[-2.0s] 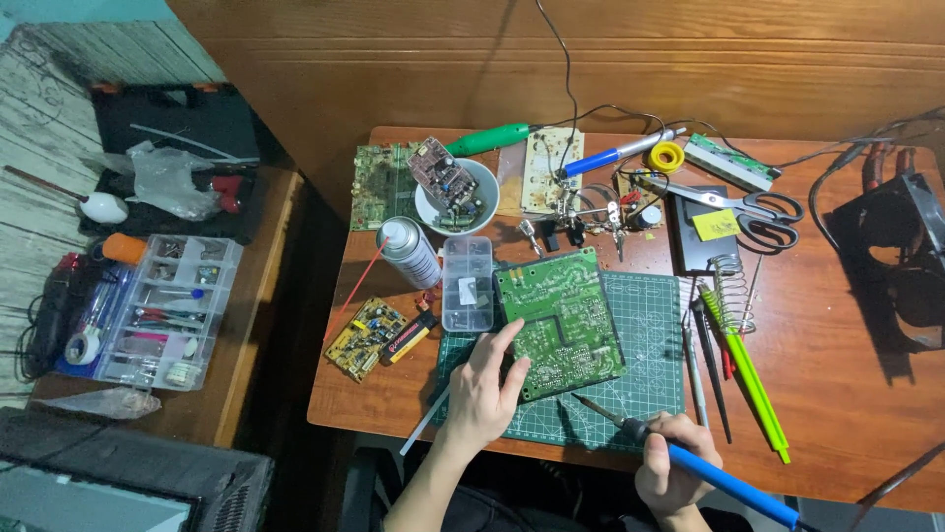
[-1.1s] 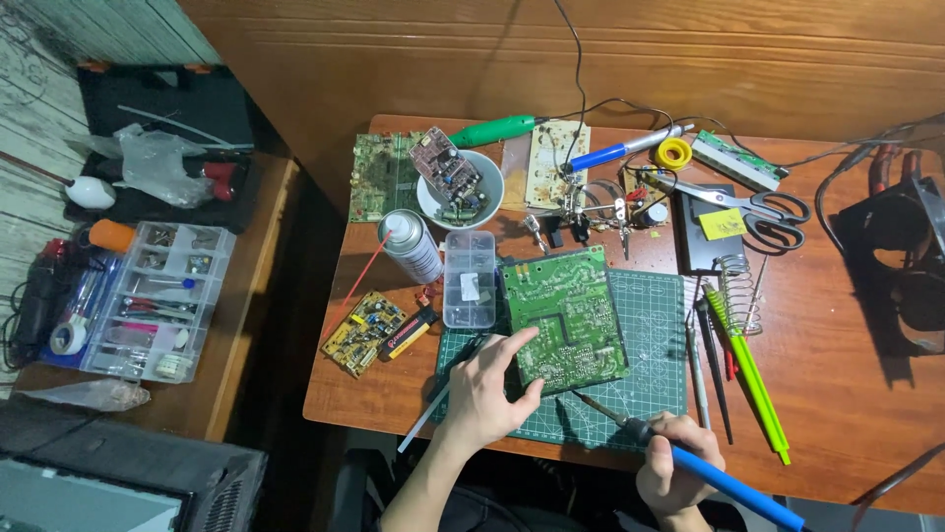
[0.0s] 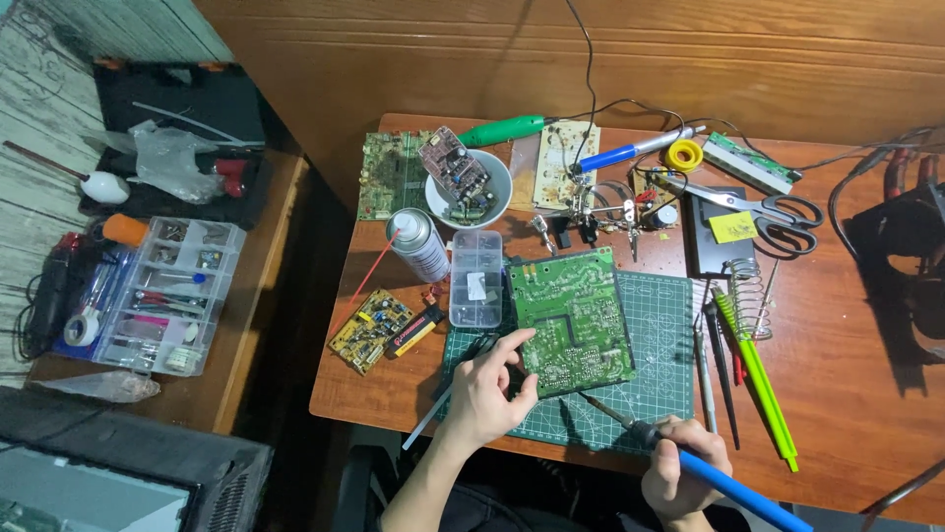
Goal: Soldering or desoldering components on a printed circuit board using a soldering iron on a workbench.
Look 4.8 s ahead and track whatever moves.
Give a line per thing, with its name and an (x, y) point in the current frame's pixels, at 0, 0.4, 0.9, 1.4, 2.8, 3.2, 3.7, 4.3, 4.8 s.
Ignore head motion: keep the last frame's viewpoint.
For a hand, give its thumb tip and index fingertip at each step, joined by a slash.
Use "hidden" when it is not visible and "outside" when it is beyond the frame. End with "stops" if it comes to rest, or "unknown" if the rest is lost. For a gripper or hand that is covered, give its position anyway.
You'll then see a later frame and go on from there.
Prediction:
blue-handled soldering iron with dark collar: (695, 464) (697, 463) (645, 460) (634, 458) stops
left hand: (531, 377)/(529, 331) (517, 361)/(527, 330) stops
right hand: (667, 441)/(667, 434) (668, 438)/(670, 434) (618, 440)/(623, 425) (612, 442)/(615, 430) stops

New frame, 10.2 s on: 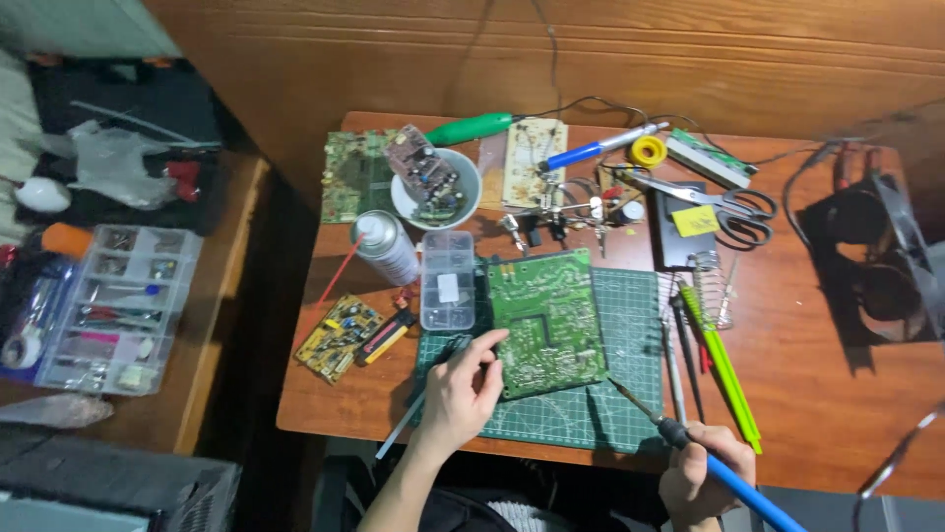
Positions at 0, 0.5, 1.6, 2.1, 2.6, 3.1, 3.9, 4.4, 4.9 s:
blue-handled soldering iron with dark collar: (712, 464) (722, 475) (625, 452) (618, 452) (616, 452) stops
right hand: (698, 445)/(702, 436) (699, 449)/(699, 446) (602, 435)/(605, 420) (598, 440)/(603, 424) (593, 441)/(597, 426) stops

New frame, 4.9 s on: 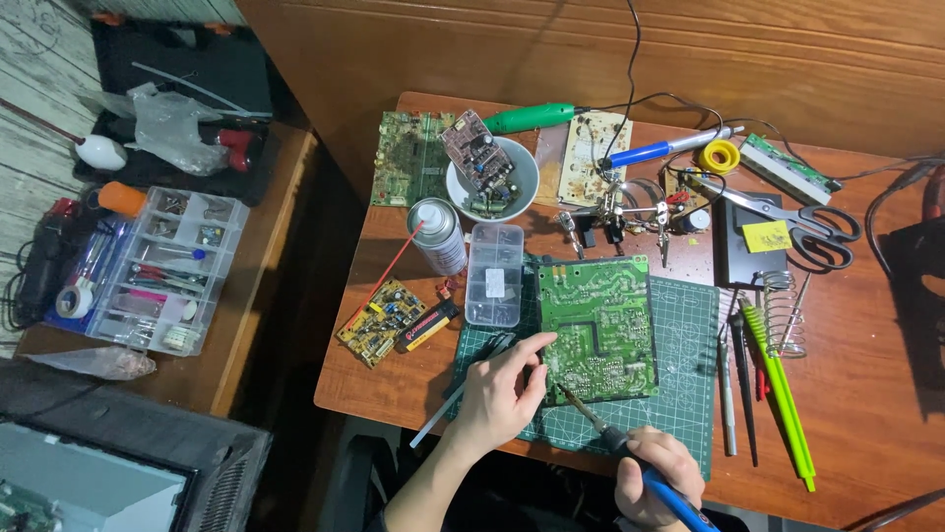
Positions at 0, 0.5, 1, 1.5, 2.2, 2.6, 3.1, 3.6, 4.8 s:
left hand: (541, 365)/(551, 336) (540, 365)/(549, 335) (548, 369)/(550, 330) (546, 370)/(542, 327) stops

